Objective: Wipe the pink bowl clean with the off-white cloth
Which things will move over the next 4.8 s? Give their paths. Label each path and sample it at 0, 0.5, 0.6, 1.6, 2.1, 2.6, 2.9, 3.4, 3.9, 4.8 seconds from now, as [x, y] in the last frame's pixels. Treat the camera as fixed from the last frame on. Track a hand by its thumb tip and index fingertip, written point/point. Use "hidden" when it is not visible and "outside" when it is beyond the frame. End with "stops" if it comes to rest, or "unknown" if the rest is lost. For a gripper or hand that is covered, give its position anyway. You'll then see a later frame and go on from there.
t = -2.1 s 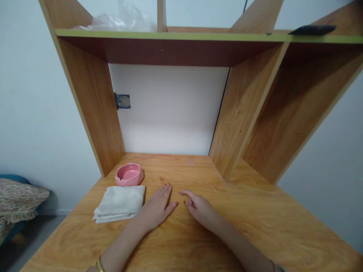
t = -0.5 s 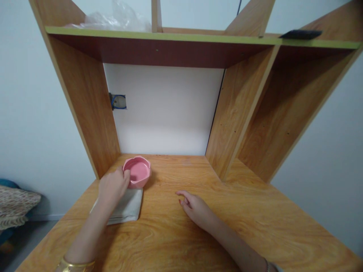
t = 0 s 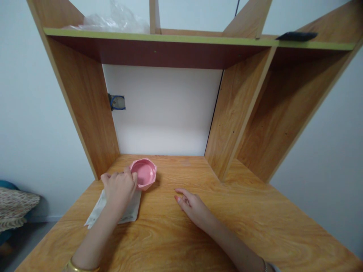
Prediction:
pink faceted bowl: [143, 174] [165, 185] [167, 187] [173, 189] [175, 192] [176, 191] [176, 194] [177, 193] [173, 191] [173, 194]
off-white cloth: [113, 209] [113, 209] [113, 209] [113, 209] [127, 194] [135, 185] [157, 170] [208, 160] [173, 174] [190, 191]
left hand: [133, 174]/[129, 177] [153, 182]/[152, 182] [155, 184]/[154, 184] [166, 183]/[167, 187] [166, 184]/[167, 190] [170, 184]/[168, 183] [170, 187]/[171, 186] [168, 184]/[170, 190] [164, 180]/[166, 189] [174, 191]/[169, 180]
right hand: [177, 197]/[174, 192] [179, 189]/[177, 181] [179, 188]/[177, 181] [179, 178]/[175, 172] unknown

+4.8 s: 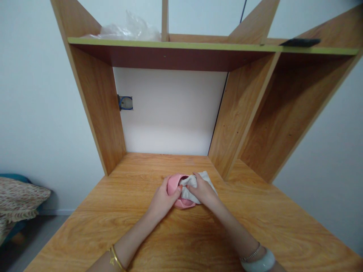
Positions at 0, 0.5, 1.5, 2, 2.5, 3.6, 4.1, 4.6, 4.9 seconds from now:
pink faceted bowl: [179, 190] [177, 194] [177, 181] [177, 183] [181, 191] [178, 177] [177, 187] [176, 192] [177, 183]
off-white cloth: [196, 187] [193, 187] [192, 190] [194, 190] [192, 186] [191, 192] [192, 192] [191, 195] [190, 195]
left hand: [180, 188]/[175, 177] [175, 188]/[174, 177] [183, 191]/[172, 171] [182, 193]/[173, 173] [180, 199]/[172, 174] [184, 192]/[173, 176] [179, 193]/[170, 173] [176, 194]/[171, 173] [175, 187]/[163, 168]
right hand: [189, 185]/[193, 173] [186, 183]/[189, 168] [189, 183]/[196, 167] [189, 183]/[194, 167] [190, 182]/[192, 162] [187, 184]/[194, 170] [188, 182]/[197, 164] [187, 187]/[188, 169] [190, 184]/[193, 168]

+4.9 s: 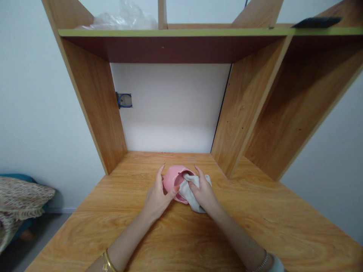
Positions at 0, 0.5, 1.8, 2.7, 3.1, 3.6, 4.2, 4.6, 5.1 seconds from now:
pink faceted bowl: [178, 182] [179, 176] [180, 176] [179, 189] [177, 192] [182, 175] [178, 185] [176, 191] [175, 189]
off-white cloth: [192, 193] [194, 194] [194, 194] [196, 200] [193, 202] [195, 195] [196, 201] [194, 202] [192, 201]
left hand: [177, 186]/[164, 167] [185, 191]/[175, 178] [182, 190]/[171, 174] [179, 193]/[172, 179] [175, 191]/[170, 179] [186, 195]/[172, 173] [176, 192]/[170, 177] [173, 192]/[171, 177] [173, 189]/[168, 171]

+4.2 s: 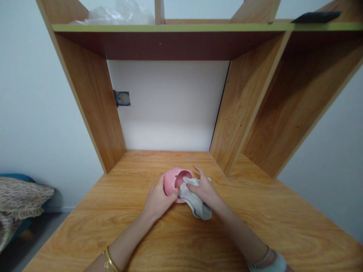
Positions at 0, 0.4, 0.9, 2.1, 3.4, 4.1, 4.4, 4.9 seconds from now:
left hand: [175, 190]/[169, 175] [172, 190]/[169, 175] [172, 187]/[167, 169] [180, 194]/[171, 172] [174, 185]/[167, 169] [182, 191]/[173, 176] [182, 191]/[174, 175] [175, 192]/[173, 180]

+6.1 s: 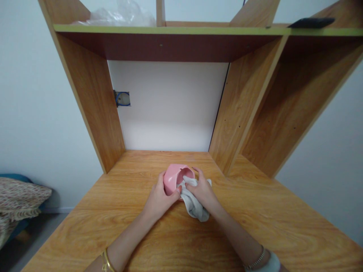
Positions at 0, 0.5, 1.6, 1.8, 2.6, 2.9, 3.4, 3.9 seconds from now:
pink faceted bowl: [178, 179] [177, 187] [163, 175] [165, 174] [188, 170] [209, 169] [213, 173] [211, 172]
off-white cloth: [193, 199] [194, 200] [191, 201] [176, 221] stops
left hand: [178, 187]/[170, 172] [175, 190]/[173, 177] [154, 171]/[157, 181] [156, 171]/[159, 181] [168, 175]/[174, 180] [170, 182]/[174, 185] [169, 189]/[173, 185] [171, 187]/[174, 186]
right hand: [187, 184]/[192, 168] [190, 183]/[196, 164] [194, 180]/[195, 181] [184, 181]/[184, 183] [200, 171]/[198, 161] [221, 170]/[219, 161] [224, 171]/[223, 165] [207, 168]/[206, 165]

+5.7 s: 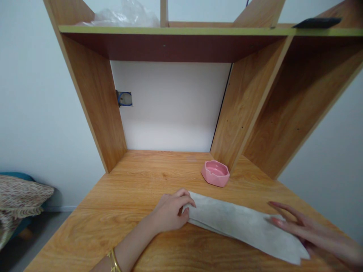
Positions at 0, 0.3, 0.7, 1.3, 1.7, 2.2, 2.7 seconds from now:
off-white cloth: [241, 224] [252, 222] [240, 216] [225, 211] [219, 210] [223, 194] [232, 196]
left hand: [185, 213]/[196, 210] [187, 215]/[199, 217] [190, 223]/[207, 219] [185, 215]/[197, 216] [183, 210]/[194, 210] [179, 205]/[189, 204] [166, 190]/[172, 189]

